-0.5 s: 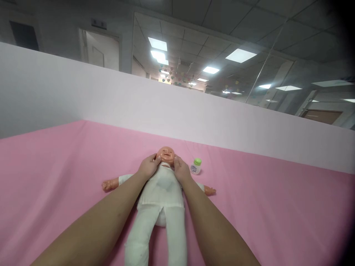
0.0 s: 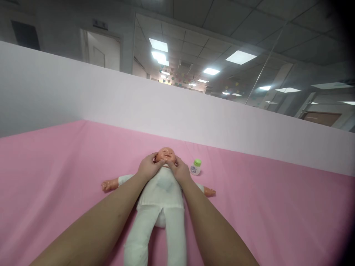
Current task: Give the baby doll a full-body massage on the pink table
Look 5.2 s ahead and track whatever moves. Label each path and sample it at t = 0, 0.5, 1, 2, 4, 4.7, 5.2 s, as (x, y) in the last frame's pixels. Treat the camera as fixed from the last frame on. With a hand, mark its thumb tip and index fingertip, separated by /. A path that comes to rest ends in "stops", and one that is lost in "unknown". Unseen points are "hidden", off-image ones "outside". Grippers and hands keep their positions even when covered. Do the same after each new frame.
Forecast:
right hand: (169, 161)/(172, 155) (175, 157)/(173, 155) (168, 162)/(172, 156) (167, 162)/(171, 156) (192, 170)/(197, 157) (192, 170)/(199, 157) (152, 192)/(157, 167)

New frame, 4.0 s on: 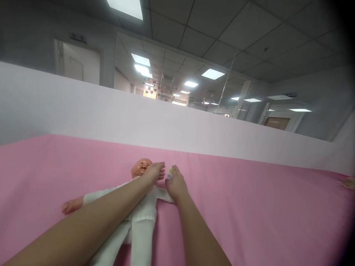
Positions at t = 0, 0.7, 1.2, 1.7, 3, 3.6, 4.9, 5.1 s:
right hand: (168, 179)/(173, 166) (168, 179)/(175, 166) (120, 208)/(128, 181) (110, 226)/(125, 181) (119, 213)/(126, 181) (112, 220)/(125, 181) (128, 225)/(125, 206) (119, 243)/(119, 206)

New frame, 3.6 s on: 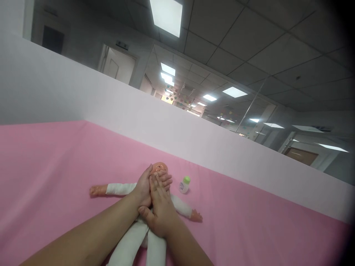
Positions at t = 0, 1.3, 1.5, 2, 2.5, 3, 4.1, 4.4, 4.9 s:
left hand: (155, 164)/(167, 172) (154, 180)/(154, 183) (154, 174)/(157, 178) (149, 165)/(163, 174) (150, 167)/(164, 176) (147, 163)/(161, 172) (155, 180)/(153, 185) (150, 182)/(150, 185) (154, 186)/(154, 188)
right hand: (138, 211)/(152, 177) (150, 220)/(148, 201) (144, 234)/(146, 199) (140, 234)/(148, 191) outside/(143, 199) (136, 251)/(146, 194) (145, 231)/(146, 200) outside/(126, 232) (161, 200)/(158, 192)

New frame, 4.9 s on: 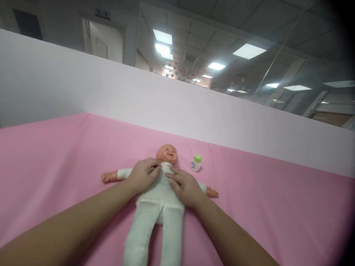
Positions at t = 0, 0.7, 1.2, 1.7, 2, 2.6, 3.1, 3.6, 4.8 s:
left hand: (161, 169)/(162, 171) (171, 183)/(173, 172) (152, 166)/(150, 174) (154, 165)/(153, 170) (171, 194)/(177, 192) (162, 172)/(161, 174) (154, 167)/(152, 175) (159, 169)/(160, 172) (157, 166)/(154, 173)
right hand: (170, 182)/(166, 174) (182, 172)/(174, 168) (154, 240)/(144, 211) (171, 182)/(170, 168) (179, 174)/(176, 175) (179, 176)/(173, 171) (155, 222)/(145, 205) (176, 176)/(171, 170) (166, 205)/(158, 192)

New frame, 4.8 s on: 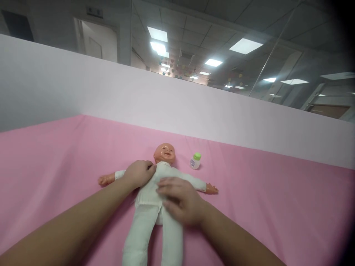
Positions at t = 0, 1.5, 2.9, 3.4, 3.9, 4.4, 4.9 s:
left hand: (155, 165)/(153, 172) (178, 212)/(185, 206) (146, 176)/(156, 171) (138, 172)/(144, 165) unknown
right hand: (165, 205)/(157, 192) (179, 172)/(176, 175) (173, 181)/(167, 168) (190, 181)/(189, 180) (202, 179)/(200, 176) (205, 177)/(202, 168) (208, 167)/(206, 169)

